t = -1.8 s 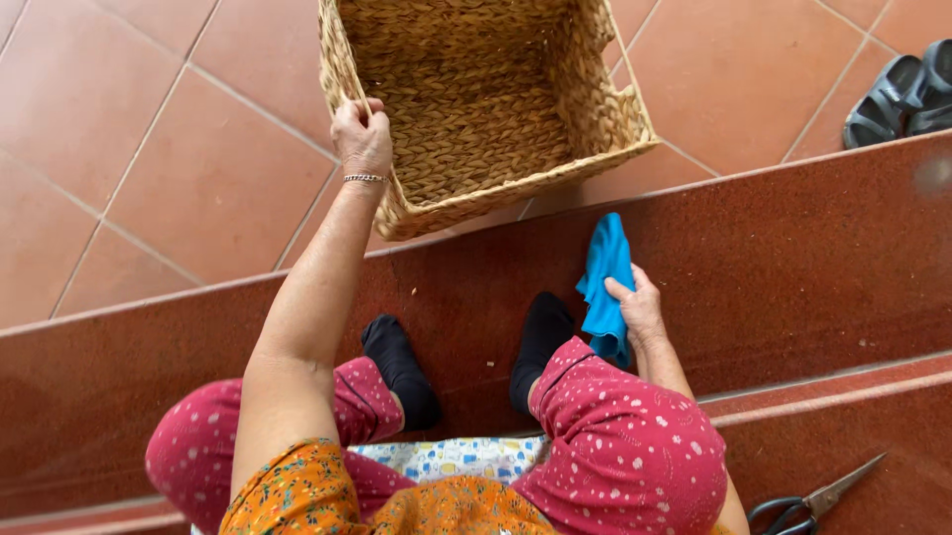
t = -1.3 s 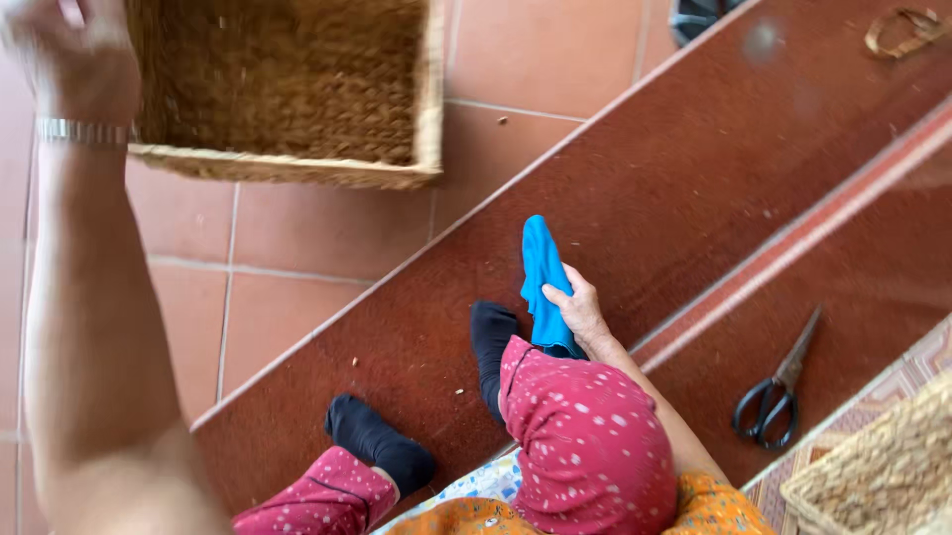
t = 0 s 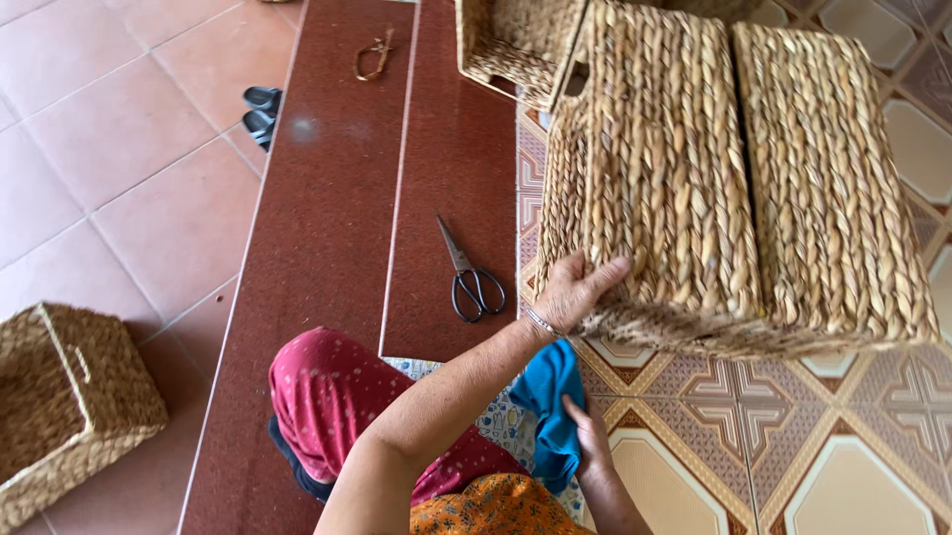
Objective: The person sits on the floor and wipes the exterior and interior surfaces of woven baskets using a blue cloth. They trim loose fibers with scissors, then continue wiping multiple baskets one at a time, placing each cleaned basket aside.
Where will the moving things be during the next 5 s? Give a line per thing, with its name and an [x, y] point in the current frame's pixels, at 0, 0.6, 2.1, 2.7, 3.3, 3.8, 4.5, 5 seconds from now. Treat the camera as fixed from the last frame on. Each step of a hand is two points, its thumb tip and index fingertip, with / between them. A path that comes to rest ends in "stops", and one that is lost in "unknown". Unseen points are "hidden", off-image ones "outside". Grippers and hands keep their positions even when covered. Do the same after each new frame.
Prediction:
woven rectangular basket: [654, 178] [557, 320] [103, 445] [123, 433] [111, 436] [121, 443] [110, 449] [141, 408]
blue cloth: [550, 409] [541, 410] [48, 380] [63, 500] outside [68, 375] [124, 309] [126, 453]
left hand: [624, 270]/[616, 275] [544, 414]/[563, 378] outside outside outside outside outside outside
right hand: [565, 396]/[562, 381] [560, 396]/[554, 369] [111, 378]/[61, 389] [121, 474]/[91, 500] outside [136, 382]/[89, 385] [174, 325]/[131, 320] [164, 425]/[144, 430]

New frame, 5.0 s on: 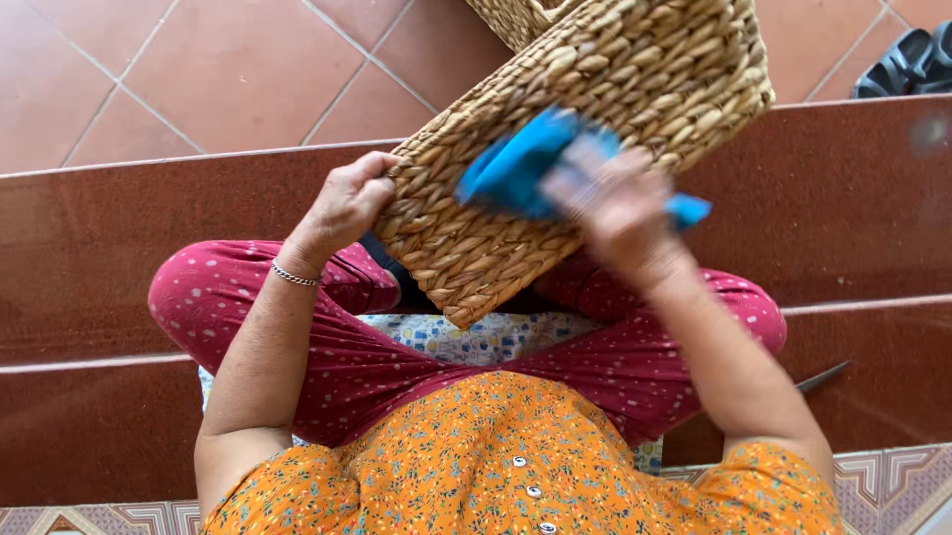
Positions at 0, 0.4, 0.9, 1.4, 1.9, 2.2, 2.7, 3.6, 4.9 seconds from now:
woven rectangular basket: [573, 141] [548, 125] [505, 226] [461, 268] [551, 180] [579, 157] [569, 179] [599, 217] [638, 142]
blue cloth: [538, 166] [516, 125] [474, 211] [441, 279] [669, 180] [448, 343] [772, 97] [818, 113] [920, 138]
left hand: [387, 182]/[403, 169] [377, 155]/[386, 159] [471, 172]/[481, 173] [490, 165]/[492, 164] [436, 166]/[458, 153] [407, 172]/[441, 190] [438, 181]/[450, 200] [482, 239]/[480, 224] [571, 50]/[533, 87]
right hand: [586, 195]/[575, 178] [549, 201]/[529, 173] [395, 208]/[360, 184] [359, 171]/[329, 147] [463, 158]/[443, 130] [481, 360]/[454, 352] [746, 164]/[738, 129] [812, 140]/[851, 96] [874, 180]/[912, 150]

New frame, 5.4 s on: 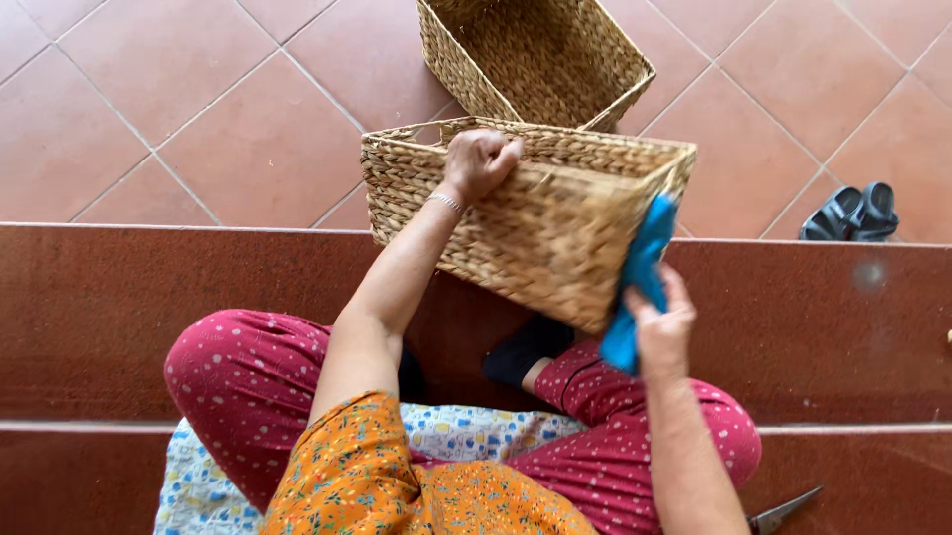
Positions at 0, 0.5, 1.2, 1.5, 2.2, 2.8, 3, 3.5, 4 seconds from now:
woven rectangular basket: [528, 208] [476, 175] [427, 127] [364, 89] [379, 123] [379, 120] [378, 129] [377, 122] [356, 134]
blue cloth: [643, 275] [442, 226] [364, 236] [484, 63] [367, 100] [319, 241] [425, 92] [339, 220] [473, 105]
left hand: [511, 143]/[498, 159] [415, 163]/[404, 159] [314, 124]/[315, 144] [299, 117]/[306, 143] [281, 139]/[295, 155] [280, 137]/[286, 139] [285, 131]/[288, 136] [269, 132]/[270, 122] [355, 85]/[309, 14]
right hand: [632, 293]/[650, 265] [473, 263]/[451, 240] [405, 255]/[372, 239] [499, 108]/[487, 70] [415, 128]/[396, 113] [364, 248]/[327, 246] [447, 133]/[435, 111] [398, 220]/[362, 215] [454, 155]/[481, 123]

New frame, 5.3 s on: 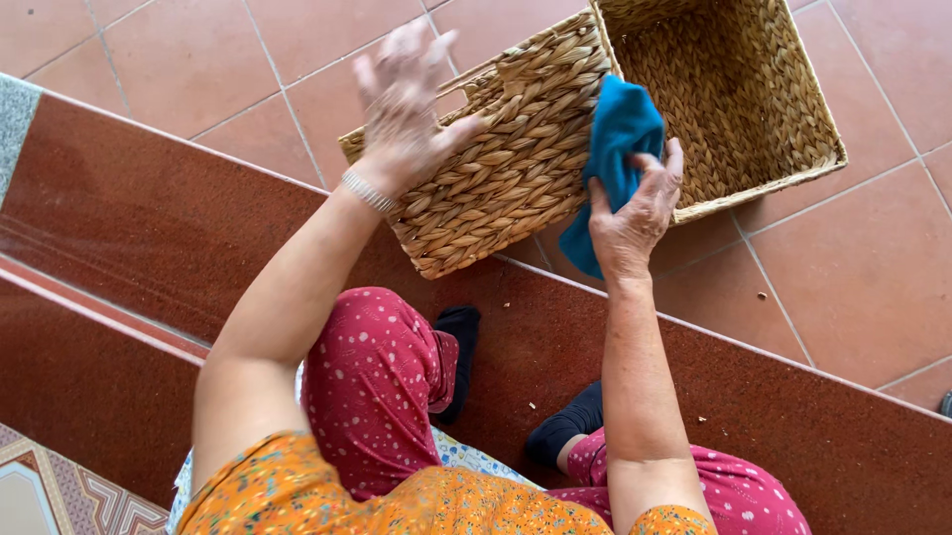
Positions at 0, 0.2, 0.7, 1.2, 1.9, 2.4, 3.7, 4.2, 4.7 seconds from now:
woven rectangular basket: [483, 149] [495, 152] [511, 145] [517, 147] [529, 165] [526, 180] [512, 195] [515, 191] [517, 214]
blue cloth: [617, 152] [581, 137] [588, 148] [424, 262] [436, 247] [641, 119] [615, 186] [436, 276] [651, 176]
left hand: [484, 129]/[442, 37] [421, 169]/[371, 103] [409, 131]/[399, 102] [397, 130]/[395, 114] [398, 140]/[422, 139] [437, 167]/[436, 154] [416, 166]/[415, 150] [425, 173]/[407, 150] [443, 183]/[437, 196]
right hand: [593, 183]/[638, 154] [572, 181]/[586, 138] [595, 180]/[598, 146] [448, 280]/[417, 267] [459, 269]/[428, 248] [626, 156]/[637, 141] [627, 232]/[625, 192] [459, 303]/[423, 282] [639, 201]/[658, 164]

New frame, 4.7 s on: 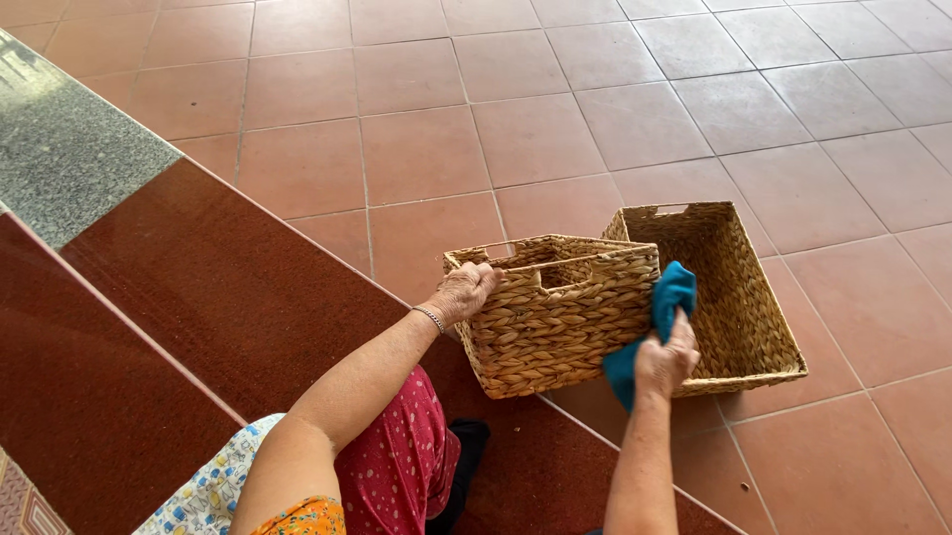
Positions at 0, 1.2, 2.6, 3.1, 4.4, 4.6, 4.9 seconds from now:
woven rectangular basket: [553, 315] [554, 289] [534, 255] [510, 288] [582, 336] [576, 338] [563, 339]
blue cloth: [665, 312] [523, 340] [578, 399] [589, 404] [496, 349] [565, 306] [644, 308]
left hand: [502, 275]/[490, 286] [481, 248]/[474, 241] [643, 277]/[644, 233] [608, 271]/[581, 275] [488, 290]/[474, 291] [491, 289]/[470, 298] [487, 289]/[468, 297]
right hand: [654, 330]/[671, 304] [542, 362]/[528, 343] [577, 392]/[588, 365] [594, 402]/[588, 372] [493, 377]/[477, 351] [601, 346]/[592, 317] [614, 340]/[645, 319]

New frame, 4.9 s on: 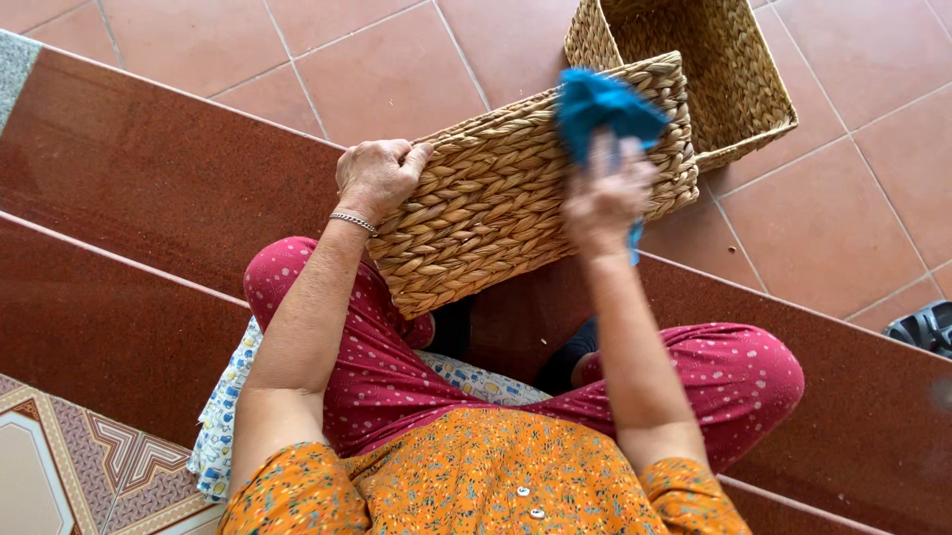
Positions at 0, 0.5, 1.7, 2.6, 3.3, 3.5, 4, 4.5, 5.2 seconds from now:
woven rectangular basket: [528, 181] [531, 183] [540, 169] [530, 155] [546, 195] [548, 198] [536, 232] [501, 241] [615, 226]
blue cloth: [607, 119] [506, 210] [504, 161] [425, 273] [590, 146] [477, 226] [721, 226] [701, 247] [703, 205]
left hand: [430, 150]/[415, 166] [423, 149]/[408, 164] [419, 139]/[408, 156] [410, 122]/[397, 137] [446, 164]/[420, 186] [441, 159]/[416, 177] [478, 156]/[458, 160] [670, 166]/[627, 176] [603, 165]/[598, 173]
right hand: [581, 166]/[609, 132] [541, 242]/[519, 229] [523, 236]/[502, 202] [464, 301]/[430, 285] [584, 209]/[573, 179] [515, 258]/[487, 242] [715, 233]/[730, 199] [695, 251]/[702, 216] [686, 245]/[715, 197]

